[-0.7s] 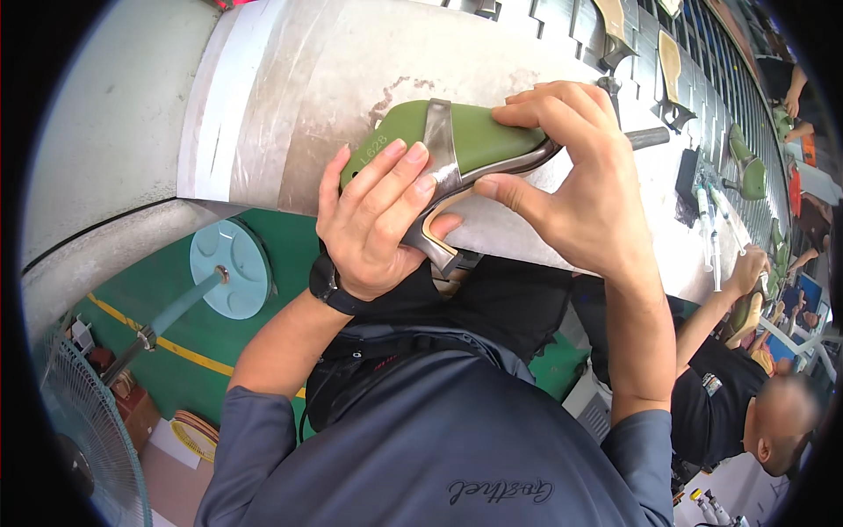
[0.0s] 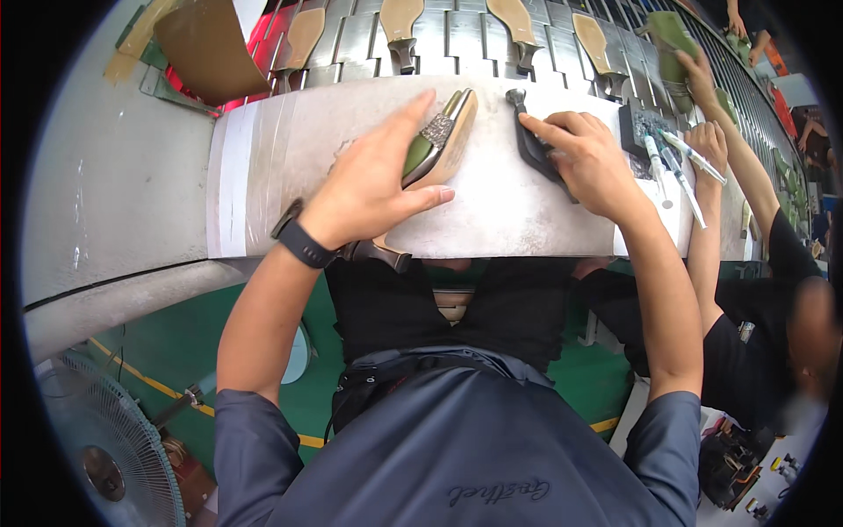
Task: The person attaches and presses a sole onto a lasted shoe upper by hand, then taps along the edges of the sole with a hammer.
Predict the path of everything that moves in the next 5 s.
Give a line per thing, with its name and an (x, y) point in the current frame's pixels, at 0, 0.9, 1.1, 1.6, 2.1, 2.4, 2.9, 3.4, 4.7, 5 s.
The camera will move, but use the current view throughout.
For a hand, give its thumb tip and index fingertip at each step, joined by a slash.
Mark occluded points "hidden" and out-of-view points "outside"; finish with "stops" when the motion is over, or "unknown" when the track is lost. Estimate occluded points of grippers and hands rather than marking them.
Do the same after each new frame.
high-heeled sandal on green last: (419, 165) (428, 178) (430, 178) (433, 184) (435, 181) (441, 178) (410, 195) (409, 183) (432, 179) (436, 176)
dark cobbler's hammer: (537, 148) (539, 137) (532, 149) (534, 122) (513, 122) (508, 156) (475, 253) (449, 262) (520, 156) (527, 86)
left hand: (442, 185)/(432, 94) (446, 194)/(445, 103) (444, 196)/(447, 102) (444, 208)/(436, 111) (443, 202)/(432, 108) (447, 200)/(434, 108) (433, 235)/(429, 119) (418, 183)/(411, 143) (452, 186)/(433, 117) (447, 185)/(431, 116)
right hand: (560, 150)/(531, 116) (493, 145)/(489, 122) (486, 167)/(482, 140) (496, 152)/(489, 129) (489, 158)/(482, 134) (481, 183)/(477, 149) (444, 239)/(451, 204) (432, 259)/(431, 226) (476, 164)/(478, 147) (483, 79)/(483, 83)

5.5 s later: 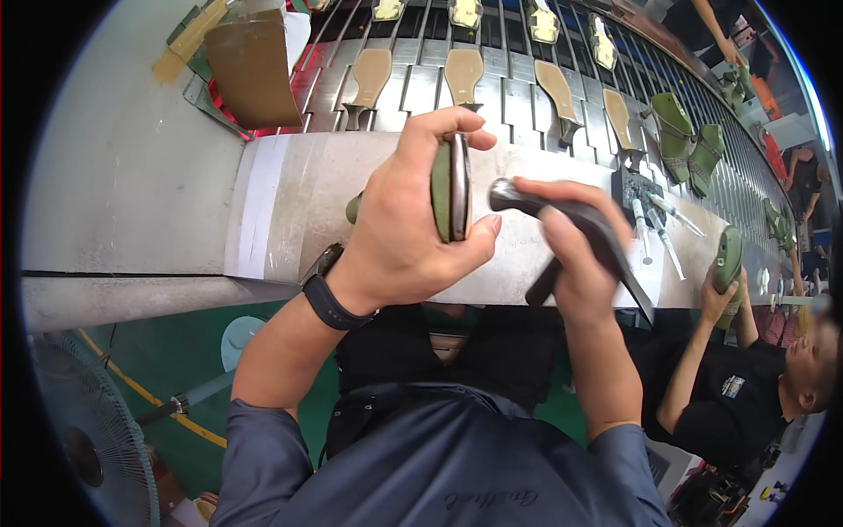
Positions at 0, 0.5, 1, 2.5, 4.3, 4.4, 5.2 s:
high-heeled sandal on green last: (448, 191) (444, 232) (396, 245) stops
dark cobbler's hammer: (580, 227) (623, 220) (510, 315) (490, 319) (481, 211) (479, 211) (467, 184)
left hand: (485, 214)/(475, 118) (494, 249)/(515, 171) (451, 306)/(406, 273) (430, 302)/(425, 294) (438, 309)/(432, 297) (439, 310)/(433, 297) (435, 300)/(428, 290)
right hand: (545, 215)/(542, 183) (572, 230)/(566, 185) (480, 302)/(476, 290) (464, 326)/(465, 299) (452, 215)/(452, 213) (453, 213)/(453, 210) (428, 197)/(435, 200)

